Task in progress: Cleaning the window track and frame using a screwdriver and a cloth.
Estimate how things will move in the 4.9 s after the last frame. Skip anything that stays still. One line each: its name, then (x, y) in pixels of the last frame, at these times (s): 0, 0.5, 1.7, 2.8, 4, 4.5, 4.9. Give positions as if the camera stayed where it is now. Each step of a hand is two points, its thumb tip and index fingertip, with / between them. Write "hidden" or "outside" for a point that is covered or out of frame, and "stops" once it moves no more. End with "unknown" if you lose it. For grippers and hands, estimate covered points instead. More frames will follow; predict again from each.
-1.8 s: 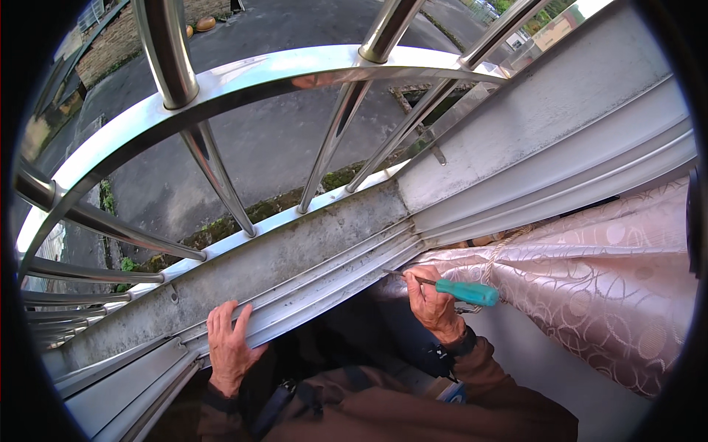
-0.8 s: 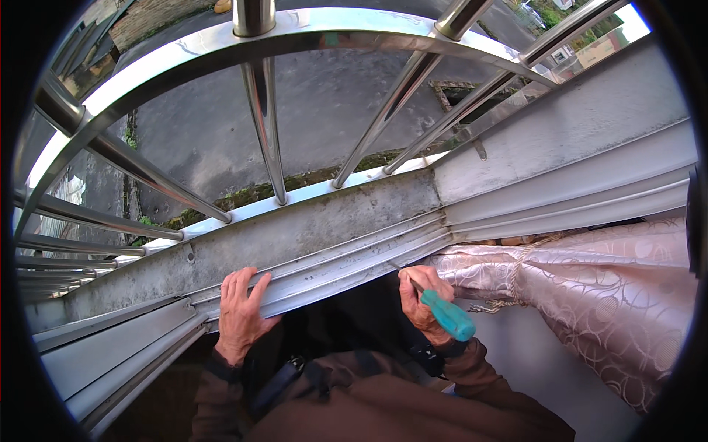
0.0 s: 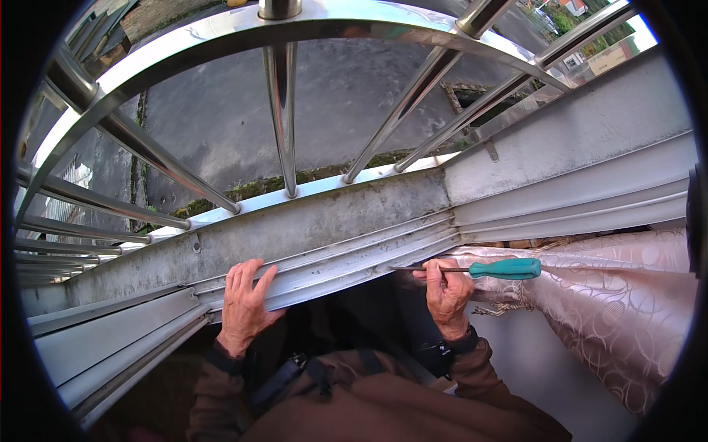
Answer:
teal-handled screwdriver: (476, 270) (467, 272) (453, 269) (476, 293) (478, 305) (451, 283) (443, 294)
left hand: (280, 308)/(273, 270) (277, 307)/(273, 268) (279, 302)/(272, 266) (339, 280)/(334, 277) (333, 281)/(328, 280) (306, 285)/(303, 279) (305, 284)/(301, 282)
right hand: (430, 263)/(426, 268) (417, 266)/(409, 270) (398, 270)/(395, 271) (425, 286)/(418, 288) (427, 293)/(421, 294) (398, 278)/(396, 277) (390, 284)/(389, 282)

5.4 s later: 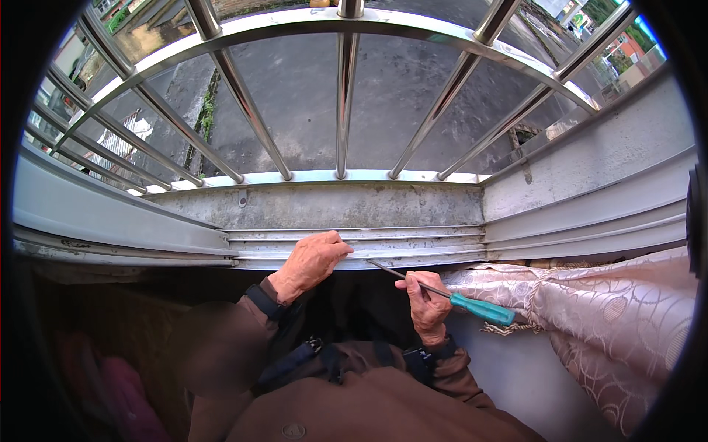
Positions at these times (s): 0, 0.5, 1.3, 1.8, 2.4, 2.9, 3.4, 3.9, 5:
teal-handled screwdriver: (457, 299) (472, 312) (501, 306) (466, 291) (479, 291) (489, 305) (493, 283) (516, 293) (477, 333)
left hand: (341, 256)/(349, 252) (358, 249)/(367, 254) (338, 239)/(347, 216) (315, 258)/(315, 242) (325, 262)/(319, 242) (321, 262)/(320, 241) (315, 260)/(316, 241) (304, 251)/(303, 240) (294, 254)/(297, 244)
right hand: (408, 279)/(409, 277) (428, 286)/(425, 284) (463, 280)/(458, 279) (418, 274)/(412, 273) (480, 260)/(483, 255) (472, 268)/(471, 263) (457, 258)/(455, 256) (487, 262)/(481, 263) (429, 312)/(423, 307)

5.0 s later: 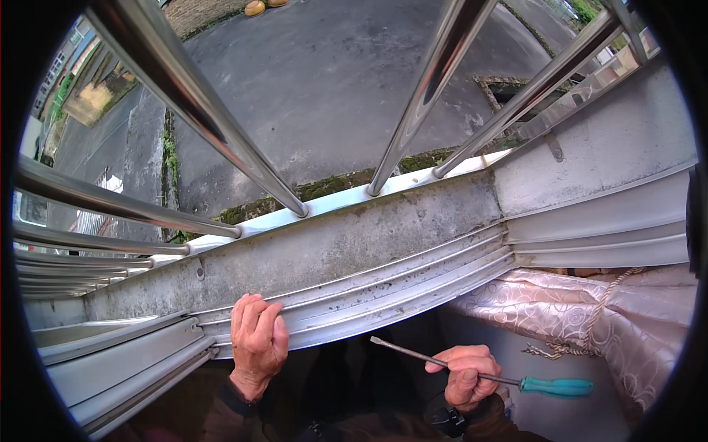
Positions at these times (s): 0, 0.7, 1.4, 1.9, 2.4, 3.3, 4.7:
teal-handled screwdriver: (527, 385) (480, 383) hidden hidden (515, 367) (354, 351) (389, 309)
left hand: (278, 323)/(278, 308) (311, 349)/(279, 304) unknown
right hand: (464, 373)/(455, 362) (426, 373)/(415, 368) (439, 354)/(428, 355) (467, 377)/(457, 370) (454, 348)/(444, 336) (292, 340)/(286, 331) (320, 307)/(317, 301)

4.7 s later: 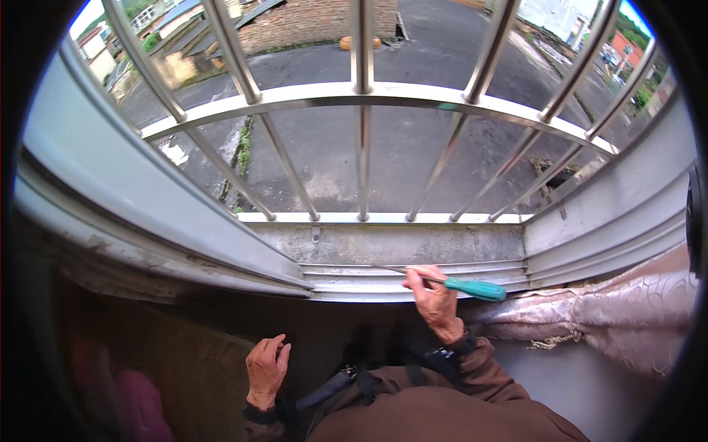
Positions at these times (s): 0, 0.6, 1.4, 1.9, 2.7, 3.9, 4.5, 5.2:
teal-handled screwdriver: (451, 284) (486, 312) (560, 284) (547, 288) (548, 282) (527, 295) (541, 288) (543, 302)
left hand: (288, 348)/(283, 337) (365, 300)/(366, 283) (367, 292)/(368, 272) stops
right hand: (408, 276)/(407, 272) (463, 288)/(463, 285) (536, 271)/(536, 270) (535, 276)/(538, 272) (536, 273)/(539, 270) (500, 282)/(500, 280) (507, 278)/(499, 280) (514, 283)/(506, 284)

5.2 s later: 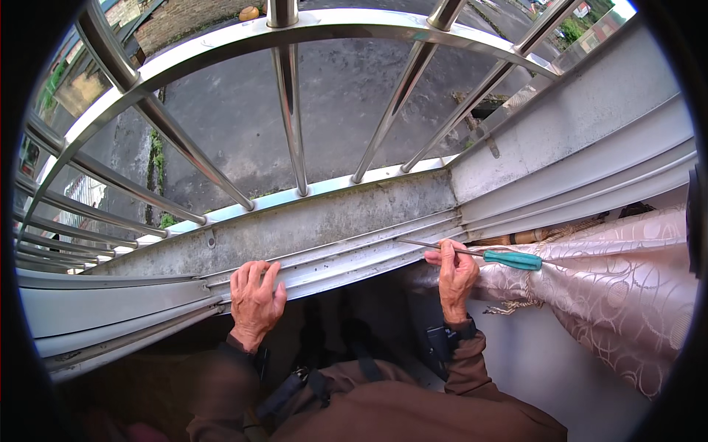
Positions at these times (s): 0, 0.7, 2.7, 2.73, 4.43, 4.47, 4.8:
teal-handled screwdriver: (489, 256) (494, 248) (346, 332) (352, 331) (497, 262) (492, 263) (426, 311)
right hand: (448, 241)/(440, 241) (450, 236)/(443, 237) (362, 298)/(357, 286) (365, 297)/(359, 286) (468, 250)/(470, 248) (468, 249)/(472, 247) (419, 286)/(420, 281)

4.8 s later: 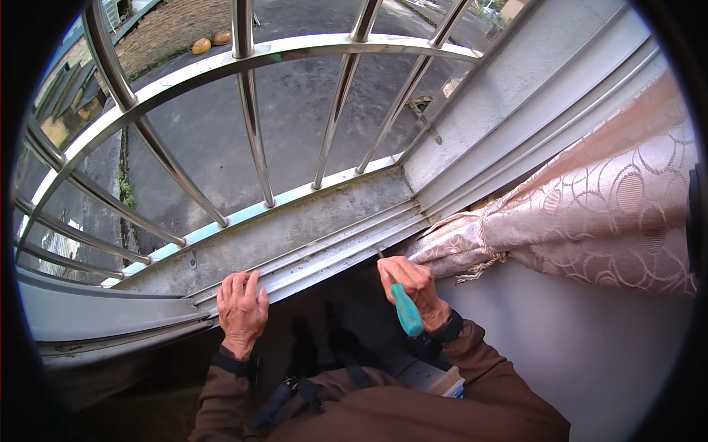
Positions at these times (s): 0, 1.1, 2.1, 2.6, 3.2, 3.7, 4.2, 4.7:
teal-handled screwdriver: (399, 293) (453, 226) (253, 379) (263, 421) outside (237, 414) (288, 368) (278, 362)
pink cleaning cloth: hidden hidden outside outside (251, 436) (260, 383) (315, 349) (394, 220)
left hand: (263, 294)/(254, 274) (255, 399)/(250, 395) (342, 441)/outside outside outside/(253, 428) (241, 391)/(254, 383) (302, 356)/(304, 347) (284, 343)/(273, 320)
right hand: (388, 270)/(388, 266) (410, 231)/(403, 236) (258, 403)/(261, 395) (271, 434)/(266, 434) (287, 432)/(286, 421) (283, 403)/(280, 391) (324, 340)/(308, 315) (409, 210)/(417, 190)

